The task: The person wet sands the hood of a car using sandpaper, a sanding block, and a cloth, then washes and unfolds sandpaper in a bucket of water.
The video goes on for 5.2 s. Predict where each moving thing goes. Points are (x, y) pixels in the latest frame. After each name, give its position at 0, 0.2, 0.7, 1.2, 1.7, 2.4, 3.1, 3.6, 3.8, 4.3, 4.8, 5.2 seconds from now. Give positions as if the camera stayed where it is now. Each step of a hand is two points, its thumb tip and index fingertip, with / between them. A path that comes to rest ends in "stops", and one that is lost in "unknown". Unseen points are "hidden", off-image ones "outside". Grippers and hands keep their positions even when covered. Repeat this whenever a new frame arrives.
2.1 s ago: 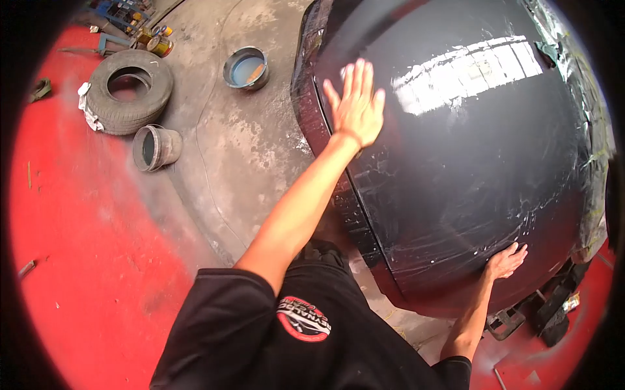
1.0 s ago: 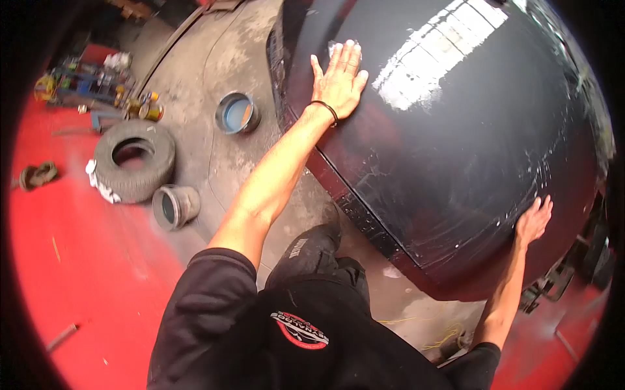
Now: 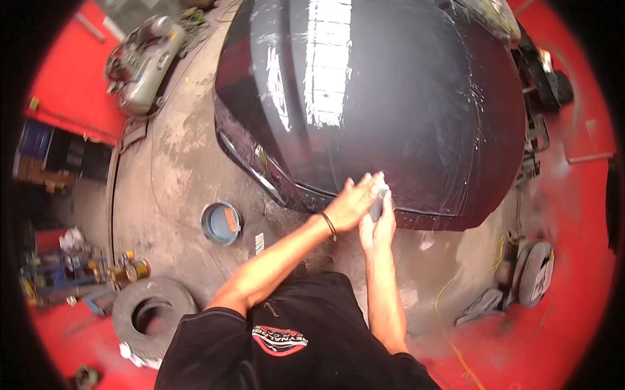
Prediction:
gray sandpaper sheet: (377, 203) (392, 171) (420, 106) (386, 64) (366, 85) hidden hidden (440, 147) (411, 145) (426, 172) (433, 191) (442, 197)
left hand: (376, 190)/(380, 175) (312, 76)/(315, 74) (312, 30)/(303, 16) (311, 30)/(303, 17) unknown
right hand: (390, 194)/(382, 180) (367, 139)/(384, 130) (405, 104)/(423, 108) (368, 66)/(387, 64) (353, 96)/(369, 84) (404, 114)/(423, 118) (398, 129)/(416, 126) (426, 142)/(441, 147) (395, 145)/(413, 146) (408, 167)/(424, 174) (420, 183)/(433, 191) (432, 190)/(442, 198)

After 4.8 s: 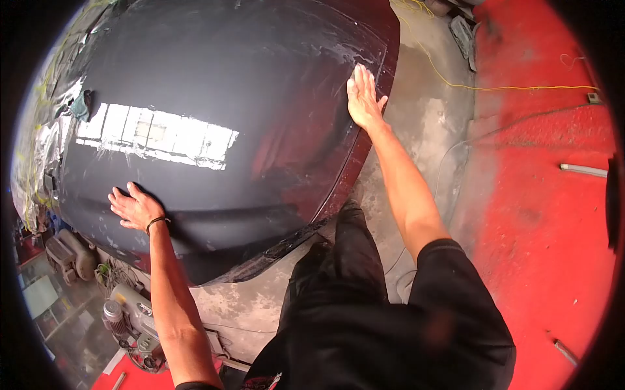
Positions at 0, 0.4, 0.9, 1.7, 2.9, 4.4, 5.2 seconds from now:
gray sandpaper sheet: (360, 69) (368, 59) hidden hidden hidden (128, 162) hidden
left hand: (129, 182)/(112, 188) (129, 183)/(113, 189) (130, 184)/(113, 189) (135, 182)/(114, 193) (134, 187)/(114, 194) (133, 212)/(118, 206) (133, 222)/(121, 217)
right hand: (348, 82)/(358, 68) (358, 69)/(367, 59) (300, 62)/(305, 42) (266, 123)/(265, 94) (173, 94)/(172, 70) (150, 175)/(132, 159) (156, 217)/(137, 211)

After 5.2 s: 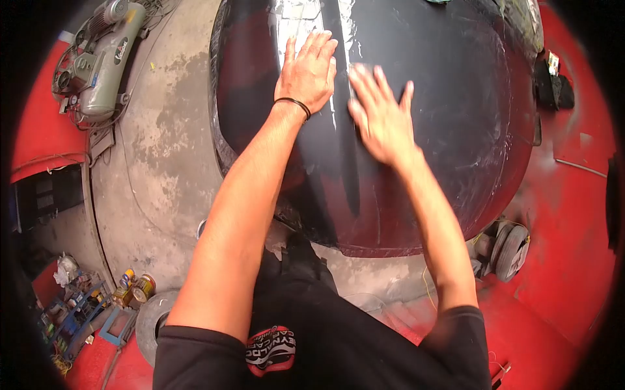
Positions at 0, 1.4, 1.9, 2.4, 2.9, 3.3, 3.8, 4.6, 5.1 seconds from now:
gray sandpaper sheet: hidden (403, 238) (314, 326) (295, 351) hidden hidden hidden (253, 226) (252, 228)
blue water bucket: (202, 229) (202, 229) (202, 229) (202, 229) (220, 234) (230, 228) (249, 220) stops
left hand: (331, 61)/(334, 42) (347, 66)/(337, 38) (229, 277)/(229, 266) (216, 346)/(213, 348) (202, 224)/(198, 222) (229, 209)/(228, 204) (260, 225)/(262, 220) (215, 284)/(219, 283) (205, 291)/(210, 294)
right hand: (353, 105)/(354, 75) (428, 252)/(415, 229) (316, 317)/(317, 313) (288, 350)/(286, 349) (225, 243)/(225, 240) (234, 217)/(235, 209) (256, 216)/(257, 211) stops

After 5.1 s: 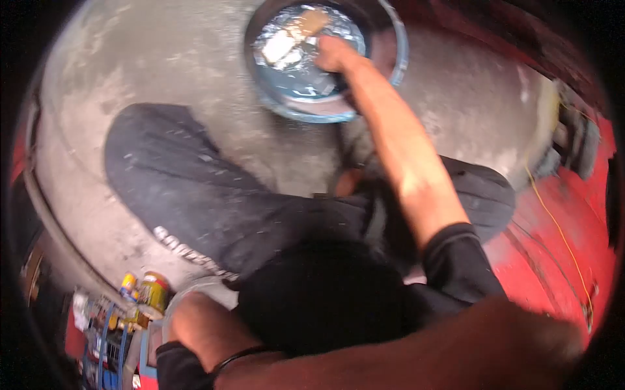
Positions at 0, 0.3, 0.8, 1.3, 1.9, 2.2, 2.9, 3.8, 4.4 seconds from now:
gray sandpaper sheet: (322, 83) (325, 82) (330, 80) (329, 20) (336, 21) (319, 21) hidden hidden hidden
rolled yellow sandpaper: hidden hidden (311, 53) (310, 32) (281, 5) outside (331, 3) (340, 18) (342, 15)
left hand: outside (278, 347)/(337, 308) outside (316, 30)/(296, 41) outside/(305, 0) outside (328, 17)/(333, 20) (320, 6)/(342, 10) (333, 3)/(336, 10)
right hand: (314, 61)/(315, 54) (312, 59)/(311, 53) (320, 52)/(326, 58) (328, 38)/(329, 42) (362, 36)/(347, 30) (336, 61)/(355, 64) (330, 9)/(336, 11) (356, 0)/(346, 9) (363, 6)/(350, 3)

